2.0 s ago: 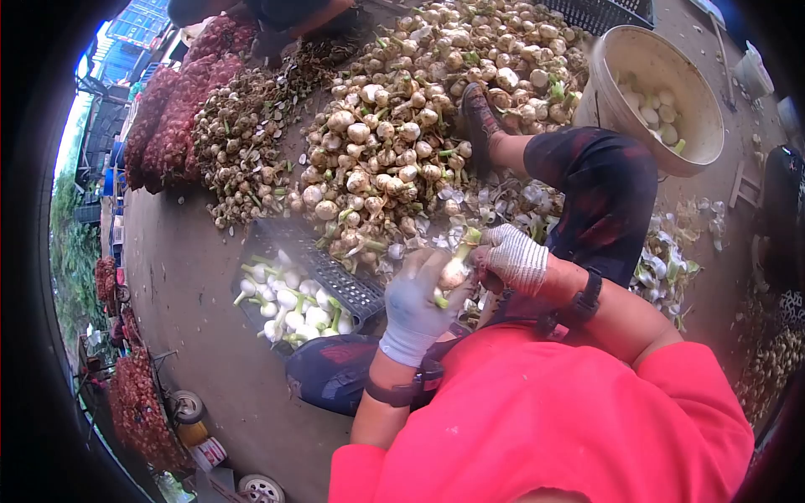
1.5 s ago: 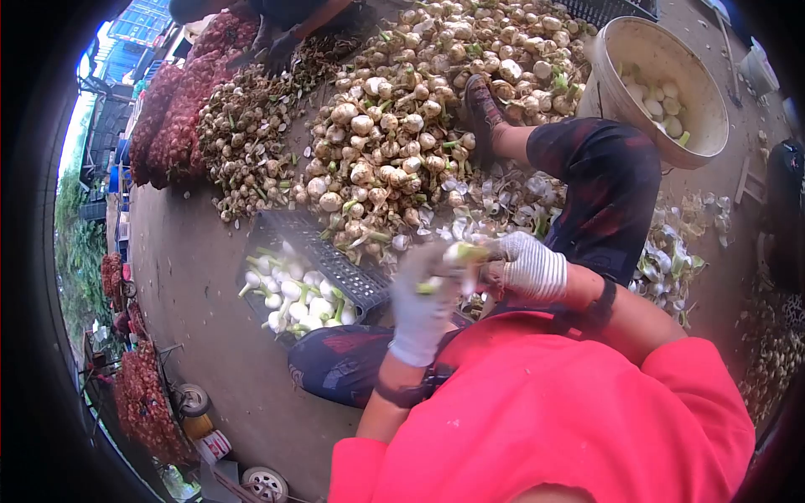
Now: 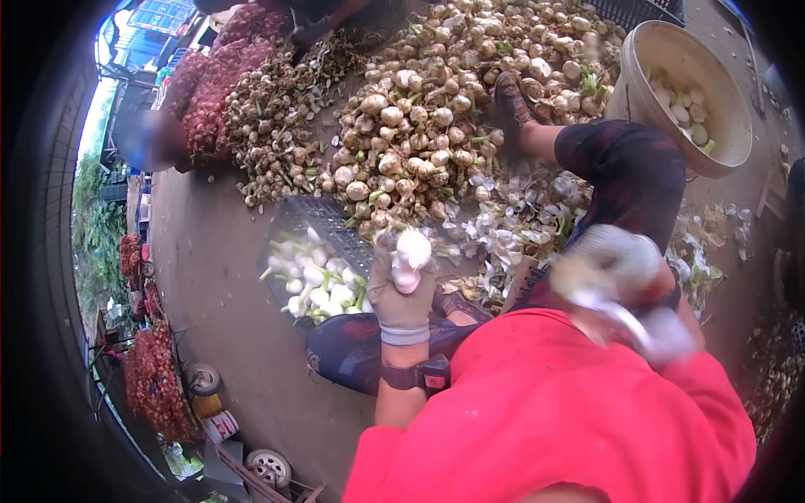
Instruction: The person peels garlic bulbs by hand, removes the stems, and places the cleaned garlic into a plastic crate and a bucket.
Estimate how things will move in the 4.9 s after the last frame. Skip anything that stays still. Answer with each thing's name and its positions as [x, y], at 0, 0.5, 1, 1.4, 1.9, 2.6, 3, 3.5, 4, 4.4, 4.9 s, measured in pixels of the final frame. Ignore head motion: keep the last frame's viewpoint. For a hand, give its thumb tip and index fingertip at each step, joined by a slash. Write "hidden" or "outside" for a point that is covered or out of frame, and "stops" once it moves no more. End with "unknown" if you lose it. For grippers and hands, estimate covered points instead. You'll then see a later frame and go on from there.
garlic bulb with green stem: [413, 248] [421, 262] hidden hidden hidden hidden hidden hidden hidden hidden hidden
garlic bulb with green stem: hidden hidden hidden hidden hidden hidden hidden hidden [439, 202] [467, 231] [479, 223]
left hand: [375, 255]/[389, 236] [421, 244]/[424, 231] [443, 229]/[453, 225] [462, 242]/[454, 240] [539, 244]/[541, 238] [565, 265]/[566, 212] [502, 230]/[485, 211] [424, 213]/[426, 210] [459, 216]/[437, 184] [478, 248]/[456, 203] [454, 234]/[450, 224]
right hand: [582, 289]/[574, 287] [524, 250]/[501, 197] [703, 118]/[710, 86] [580, 210]/[577, 202] [610, 218]/[609, 211] [617, 234]/[628, 191] [475, 225]/[460, 184] [478, 146]/[474, 139] [456, 164]/[446, 156] [480, 211]/[474, 225] [492, 229]/[481, 234]

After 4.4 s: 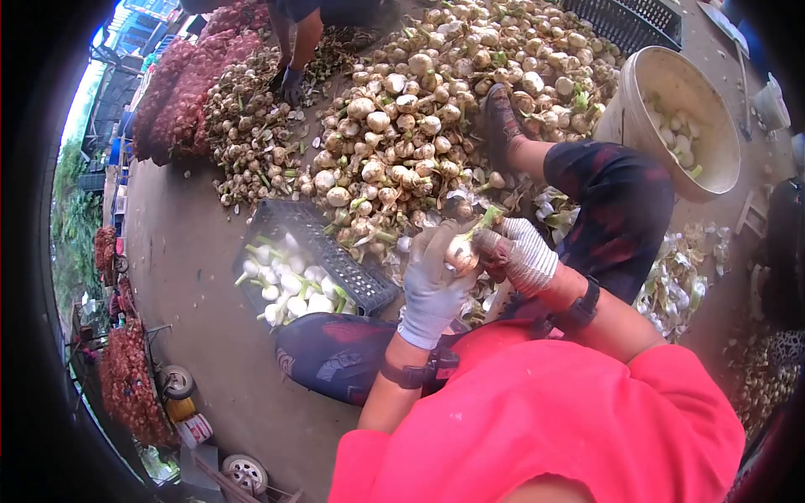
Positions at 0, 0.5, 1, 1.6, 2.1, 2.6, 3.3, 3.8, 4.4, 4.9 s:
garlic bulb with green stem: [462, 253] [473, 244] [436, 253] [436, 261] [388, 257] [404, 275] [445, 332] [455, 303] [470, 298] [420, 274]
garlic bulb with green stem: hidden hidden hidden hidden hidden [421, 252] [454, 296] [462, 259] [475, 264] [478, 255]
left hand: [471, 269]/[453, 224] [449, 255]/[443, 243] [413, 249]/[424, 249] [420, 263]/[416, 261] [367, 240]/[379, 234] [434, 263]/[419, 237] [451, 302]/[449, 266] [456, 273]/[452, 247] [472, 276]/[474, 243] [440, 256]/[437, 239]
right hand: [478, 234]/[469, 246] [487, 251]/[474, 255] [518, 256]/[519, 233] [472, 239]/[478, 236] [484, 194]/[487, 186] [444, 248]/[437, 223] [473, 282]/[471, 286] [474, 279]/[474, 289] [484, 237]/[477, 242] [505, 261]/[493, 264]

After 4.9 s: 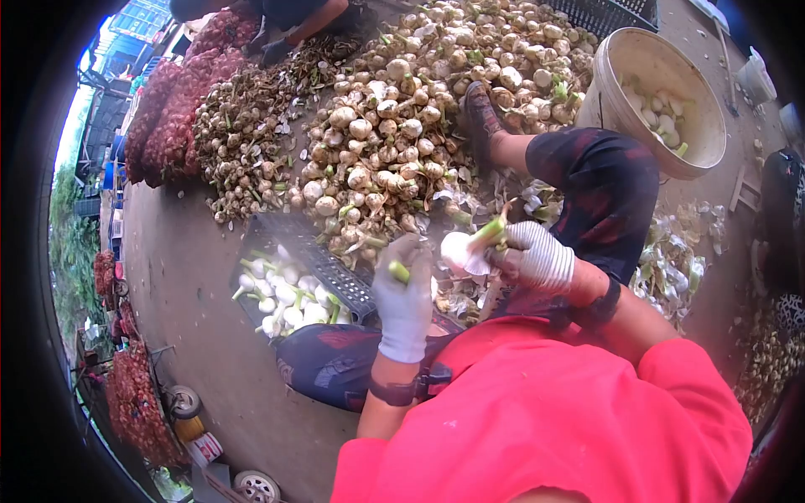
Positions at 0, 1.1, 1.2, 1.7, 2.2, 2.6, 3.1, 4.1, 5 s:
garlic bulb with green stem: [401, 272] [419, 309] [411, 314] [435, 280] [628, 137] hidden hidden hidden hidden
garlic bulb with green stem: [458, 249] [457, 278] [433, 283] [433, 251] [623, 104] hidden hidden hidden hidden
garlic bulb with green stem: hidden hidden hidden hidden hidden hidden [427, 226] [424, 255] [417, 291]
left hand: [419, 252]/[417, 237] [440, 289]/[443, 266] [405, 295]/[406, 266] [416, 250]/[429, 231] [479, 173]/[491, 149] [421, 162]/[398, 170] [440, 243]/[417, 201] [446, 289]/[408, 231] [388, 275]/[409, 228]
right hand: [485, 253]/[474, 257] [475, 272]/[480, 266] [492, 286]/[498, 284] [472, 273]/[437, 236] [606, 132]/[619, 81] [541, 131]/[528, 104] [428, 206]/[435, 222] [464, 270]/[444, 266] [453, 297]/[428, 271]

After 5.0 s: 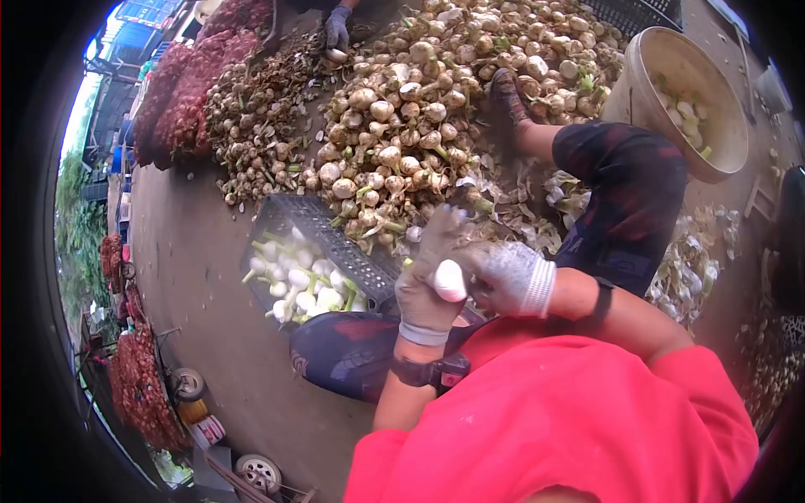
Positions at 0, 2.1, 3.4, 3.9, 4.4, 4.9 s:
garlic bulb with green stem: [449, 280] [444, 294] [425, 267] [479, 241] [676, 87] hidden
garlic bulb with green stem: hidden [455, 264] [437, 234] [476, 224] [681, 79] hidden
left hand: [420, 262]/[441, 214] [425, 256]/[441, 249] [397, 240]/[411, 227] [459, 212]/[468, 192] [438, 204]/[428, 203] [430, 188]/[428, 188]
right hand: [485, 288]/[460, 259] [528, 233]/[520, 235] [521, 238]/[503, 204] [486, 252]/[470, 201] [687, 103]/[682, 89] [732, 114]/[738, 103]

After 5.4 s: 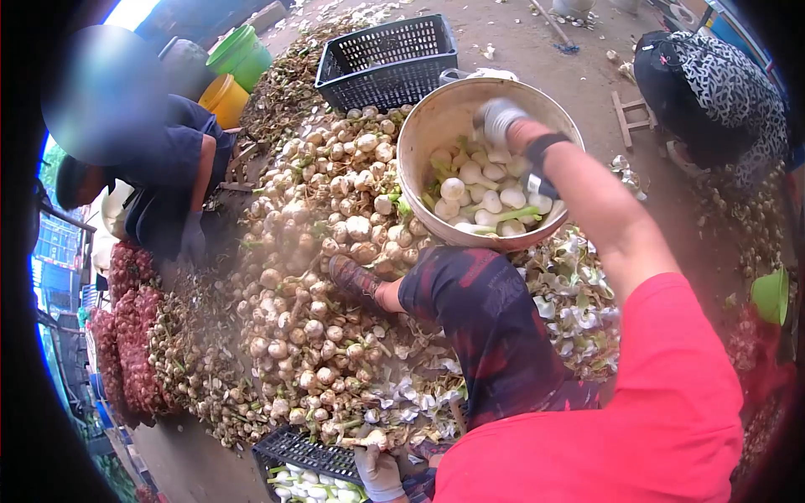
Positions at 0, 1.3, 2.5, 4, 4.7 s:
garlic bulb with green stem: [374, 440] [368, 473] [372, 486] [377, 475] [373, 462]
left hand: [377, 449]/[373, 435] [355, 479]/[355, 455] [356, 482]/[372, 463] [378, 486]/[363, 459] [385, 471]/[360, 458]
right hand: [487, 124]/[478, 121] [638, 283]/[599, 285] [379, 481]/[380, 482] [395, 464]/[384, 457] [380, 461]/[374, 464]

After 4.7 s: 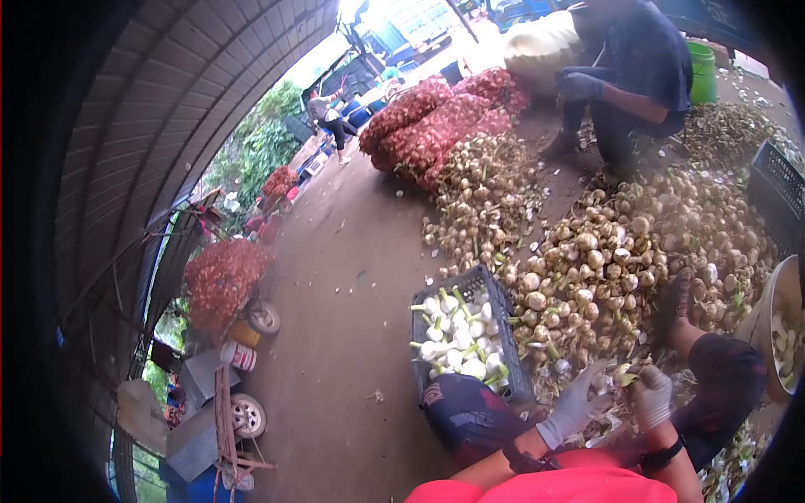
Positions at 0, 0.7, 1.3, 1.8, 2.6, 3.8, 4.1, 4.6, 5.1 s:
garlic bulb with green stem: [619, 376] [602, 372] [608, 386] [607, 394] [611, 391] hidden hidden hidden hidden
garlic bulb with green stem: hidden hidden hidden hidden hidden [608, 361] [617, 386] [606, 393] [601, 386]
left hand: [611, 390]/[606, 365] [588, 387]/[593, 379] [587, 403]/[601, 399] [591, 409]/[593, 407] [591, 406]/[604, 403] [611, 369]/[610, 348] [615, 402]/[618, 359] [609, 393]/[611, 377] [612, 385]/[611, 393]
right hand: [631, 379]/[627, 376] [633, 398]/[637, 370] [629, 379]/[632, 377] [623, 393]/[623, 386] [651, 387]/[651, 361] [620, 371]/[626, 348] [633, 372]/[623, 378] [627, 398]/[618, 394] [623, 406]/[623, 403]

